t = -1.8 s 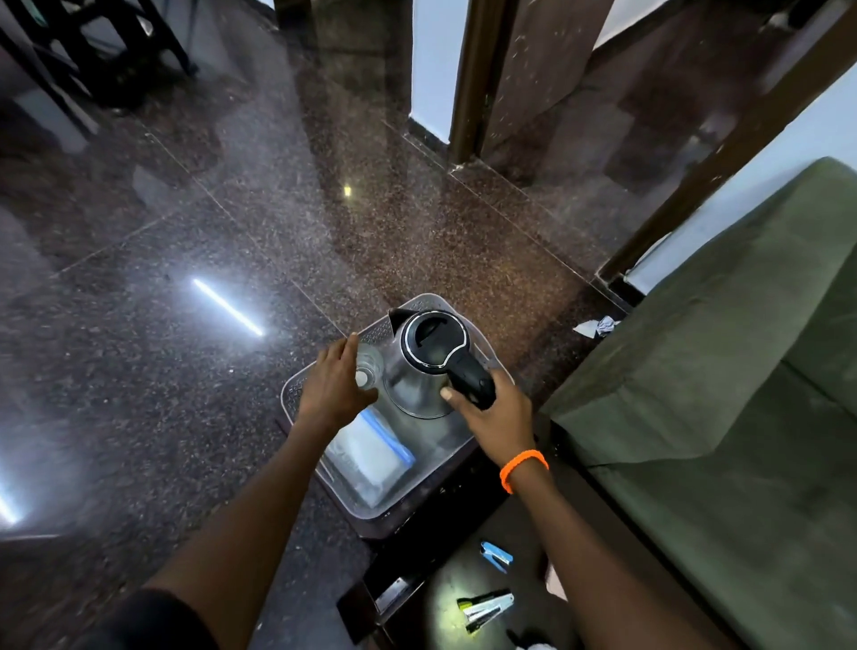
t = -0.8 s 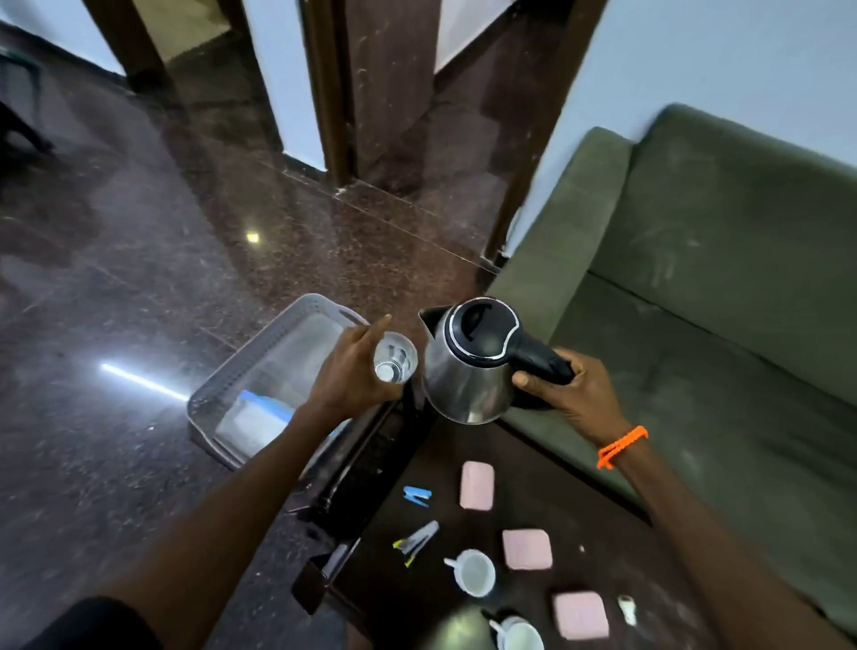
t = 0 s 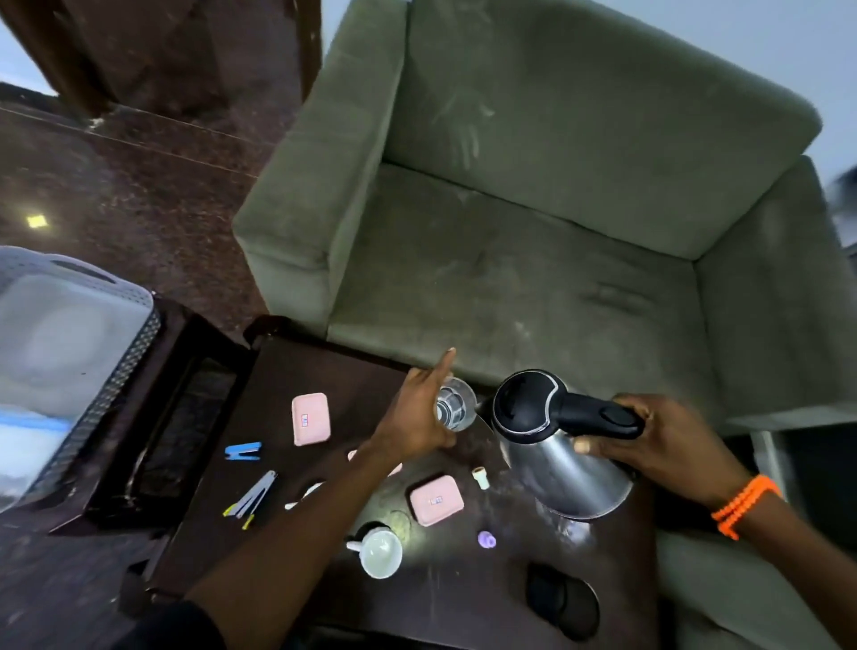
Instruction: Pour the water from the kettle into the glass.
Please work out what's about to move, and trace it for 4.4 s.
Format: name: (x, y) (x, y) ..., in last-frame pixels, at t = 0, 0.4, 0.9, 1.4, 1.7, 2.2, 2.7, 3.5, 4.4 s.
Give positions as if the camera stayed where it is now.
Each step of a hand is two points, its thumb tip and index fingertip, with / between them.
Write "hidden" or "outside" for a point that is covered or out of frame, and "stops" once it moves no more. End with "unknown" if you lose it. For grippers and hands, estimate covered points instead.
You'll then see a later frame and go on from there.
steel electric kettle: (556, 442) (558, 447) (583, 441) (639, 436) (637, 443) (614, 439) (576, 440) (545, 434) (408, 342)
clear drinking glass: (453, 405) (466, 411) (466, 412) (470, 412) (471, 416) (470, 417) (470, 418) (466, 424) (457, 428)
left hand: (455, 444)/(447, 349) (467, 449)/(462, 356) (468, 444)/(458, 357) (471, 442)/(460, 361) (469, 447)/(462, 365) (465, 449)/(461, 368) (472, 446)/(463, 369) (466, 457)/(460, 383) (329, 361)/(309, 333)
right hand: (575, 450)/(601, 437) (566, 449)/(600, 436) (583, 440)/(624, 426) (647, 439)/(683, 423) (640, 449)/(677, 434) (618, 451)/(649, 435) (563, 449)/(596, 428) (574, 454)/(588, 446) (465, 375)/(463, 352)

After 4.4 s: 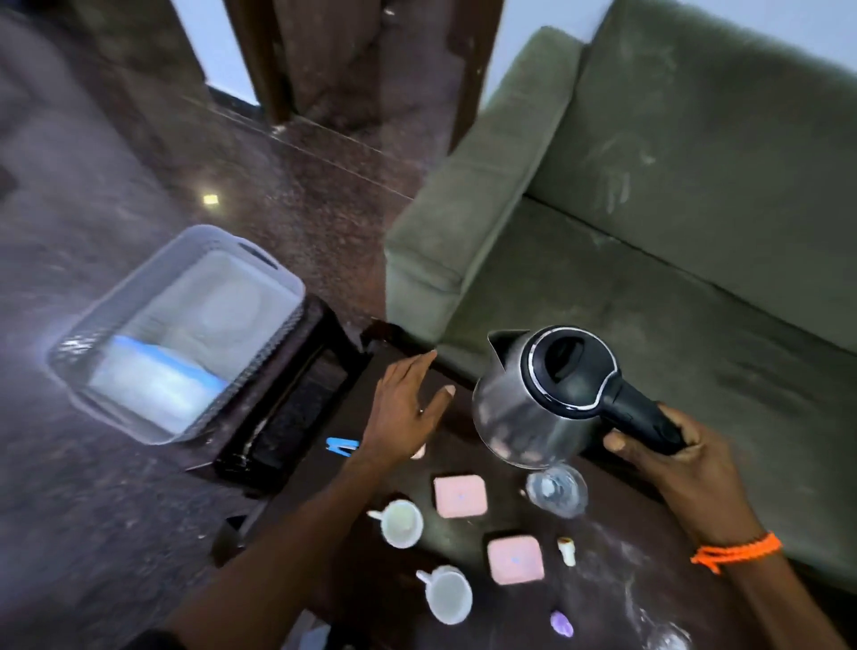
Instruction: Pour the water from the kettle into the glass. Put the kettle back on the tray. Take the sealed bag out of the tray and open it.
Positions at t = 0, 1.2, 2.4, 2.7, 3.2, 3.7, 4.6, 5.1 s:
steel electric kettle: (546, 395) (207, 279) (201, 276) stops
clear zip bag with blue seal: (158, 383) (158, 383) (261, 345) (386, 367) (437, 470) (452, 451) (441, 438) (455, 451)
folded white tissue: (150, 390) (150, 390) (203, 321) (360, 363) (398, 473) (396, 429) (390, 408) (408, 418)
left hand: (448, 387)/(432, 354) (163, 336)/(132, 324) (231, 350)/(231, 333) (374, 418)/(385, 401) (378, 416)/(415, 446) (407, 449)/(415, 438) (383, 407)/(395, 404) (392, 406)/(409, 413)
right hand: (605, 449)/(608, 423) (191, 279)/(227, 287) (282, 371)/(270, 354) (380, 421)/(354, 416) (446, 471)/(432, 414) (509, 446)/(481, 414) unknown

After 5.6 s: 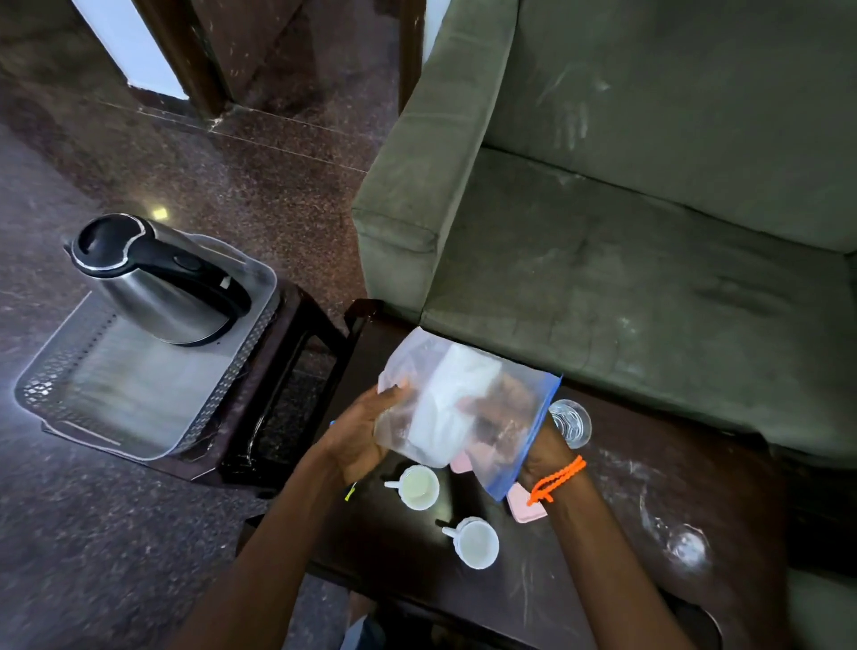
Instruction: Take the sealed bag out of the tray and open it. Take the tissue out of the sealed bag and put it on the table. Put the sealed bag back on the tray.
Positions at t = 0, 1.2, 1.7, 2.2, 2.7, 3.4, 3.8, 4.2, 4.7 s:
clear zip bag with blue seal: (466, 410) (599, 559) (570, 554) (512, 475) (413, 448) (265, 405) (192, 359) (146, 374) (153, 389)
folded white tissue: (453, 405) outside (710, 644) stops
left hand: (411, 386)/(423, 386) (590, 560)/(594, 532) (562, 554)/(563, 524) (491, 513)/(491, 478) (311, 469)/(352, 459) (182, 423)/(177, 387) (72, 367)/(84, 364) (61, 384)/(55, 345) (104, 404)/(111, 388)
right hand: (465, 408)/(471, 392) outside outside (595, 533)/(595, 544) (481, 432)/(479, 420) (290, 436)/(277, 390) (224, 379)/(203, 381) (142, 418)/(148, 410) (156, 413)/(142, 408)

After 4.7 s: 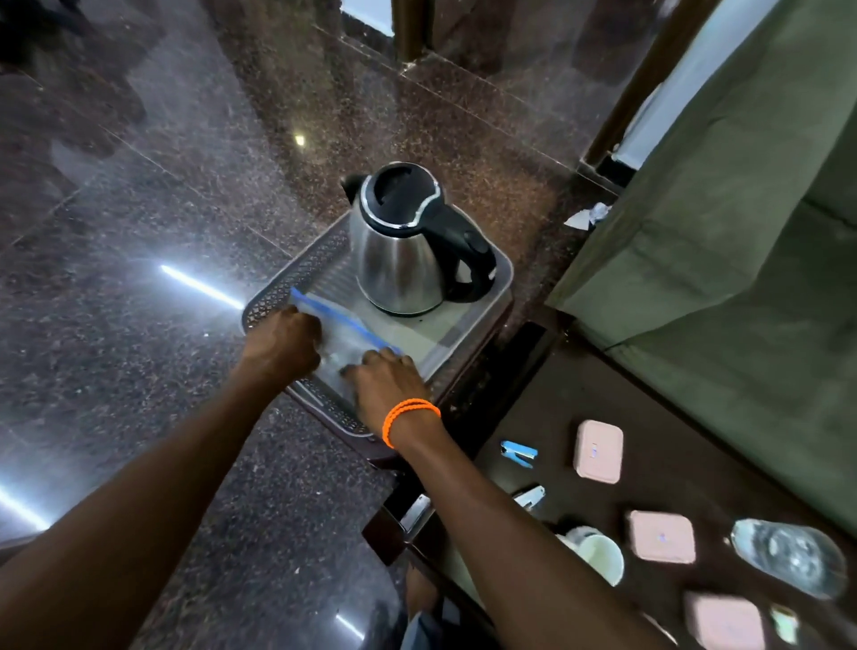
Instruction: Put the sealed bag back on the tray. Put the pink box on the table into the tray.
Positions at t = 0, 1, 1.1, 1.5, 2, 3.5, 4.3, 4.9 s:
clear zip bag with blue seal: (340, 344) (320, 316) stops
small pink lidded box: (599, 452) (609, 460) (613, 459) (467, 365) (337, 360) hidden hidden (330, 362)
small pink lidded box: (662, 537) (655, 528) (665, 516) (516, 384) (359, 376) (375, 384) stops
small pink lidded box: (726, 622) (726, 622) (726, 622) (726, 622) hidden (730, 599) (302, 328) (296, 316)
left hand: (313, 355)/(319, 338) (611, 495)/(616, 437) (614, 499)/(622, 432) (454, 408)/(487, 331) (321, 391)/(358, 329) (713, 596)/(727, 592) (275, 335)/(281, 322) (270, 323)/(273, 312)
right hand: (365, 385)/(347, 371) (634, 534)/(676, 510) (641, 530)/(689, 504) (503, 418)/(535, 352) (347, 396)/(378, 335) (713, 624)/(761, 598) (287, 370)/(314, 313) (281, 348)/(293, 310)

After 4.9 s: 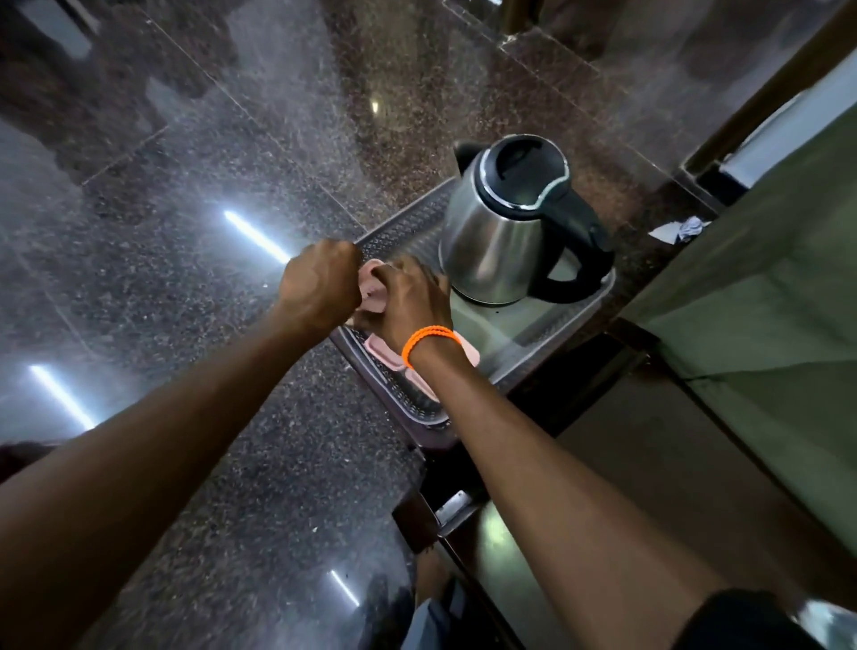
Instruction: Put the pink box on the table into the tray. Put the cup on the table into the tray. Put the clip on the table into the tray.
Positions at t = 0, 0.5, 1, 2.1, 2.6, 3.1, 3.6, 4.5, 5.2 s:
small pink lidded box: (372, 284) (379, 298) (379, 298) (379, 298) (379, 298) (392, 286) (389, 293) (372, 293) (372, 293)
small white cup: (656, 609) (656, 609) (666, 621) (420, 253) (422, 249) (414, 249) stops
small white cup: outside outside outside (494, 325) (485, 332) (491, 329) (491, 327) (497, 330) (497, 330)
small blue clip: (572, 470) (572, 470) (572, 470) (572, 470) hidden hidden hidden (581, 478) (425, 325)
grey clip with yellow tips: (562, 531) (562, 531) (562, 531) (562, 531) (562, 531) (562, 531) (562, 531) (551, 533) (482, 370)
left hand: (347, 287)/(351, 277) (596, 461)/(597, 440) outside/(696, 604) (448, 268)/(423, 242) (444, 263)/(422, 238) (401, 310)/(381, 283) (388, 318)/(381, 308) (567, 489)/(588, 462) (440, 344)/(422, 331)
right hand: (354, 315)/(371, 277) (585, 488)/(602, 439) outside (507, 337)/(484, 285) (505, 341)/(483, 307) (495, 355)/(497, 314) (497, 356)/(492, 336) (575, 546)/(559, 517) (459, 394)/(494, 361)

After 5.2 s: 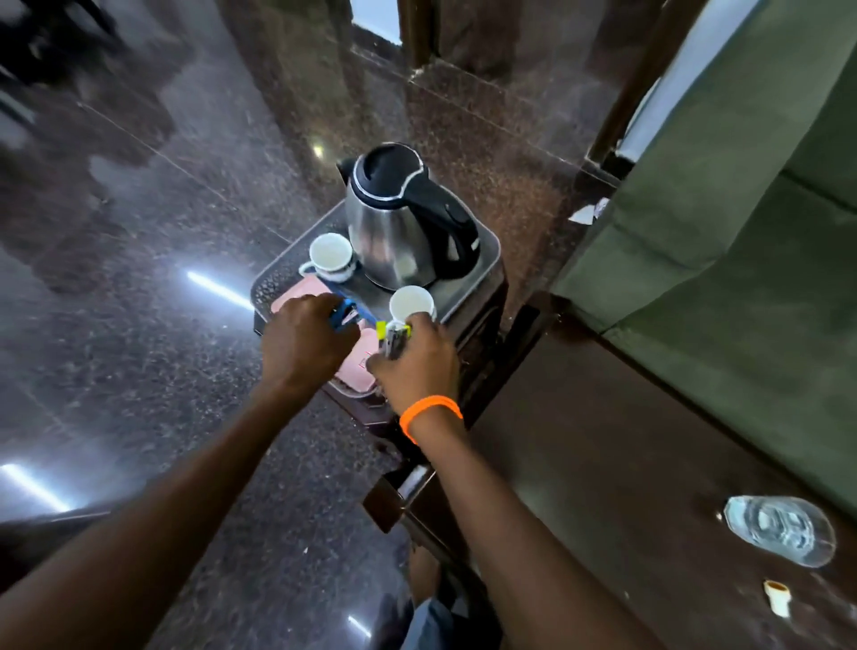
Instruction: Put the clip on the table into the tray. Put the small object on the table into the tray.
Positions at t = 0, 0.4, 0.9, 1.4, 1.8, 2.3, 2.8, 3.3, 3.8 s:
small blue clip: (344, 314) (332, 321) (325, 332) stops
grey clip with yellow tips: (392, 339) (354, 333) (362, 364) stops
small white object with orange end: (778, 598) (778, 598) (778, 598) (778, 598) (762, 589) (740, 576) (471, 404) (276, 294) hidden
small purple object: outside outside outside outside outside (775, 628) (529, 433) (291, 285) (288, 286)
left hand: (354, 324)/(339, 317) (345, 329)/(326, 318) (495, 425)/(491, 401) outside/(748, 645) (782, 623)/(808, 614) (743, 595)/(754, 578) (475, 410)/(475, 382) (264, 302)/(262, 266) (291, 292)/(278, 265)
right hand: (373, 360)/(401, 330) (354, 346)/(372, 320) (510, 442)/(530, 423) outside outside (761, 648)/(755, 619) (529, 453)/(522, 417) (310, 295)/(298, 277) (305, 287)/(296, 279)

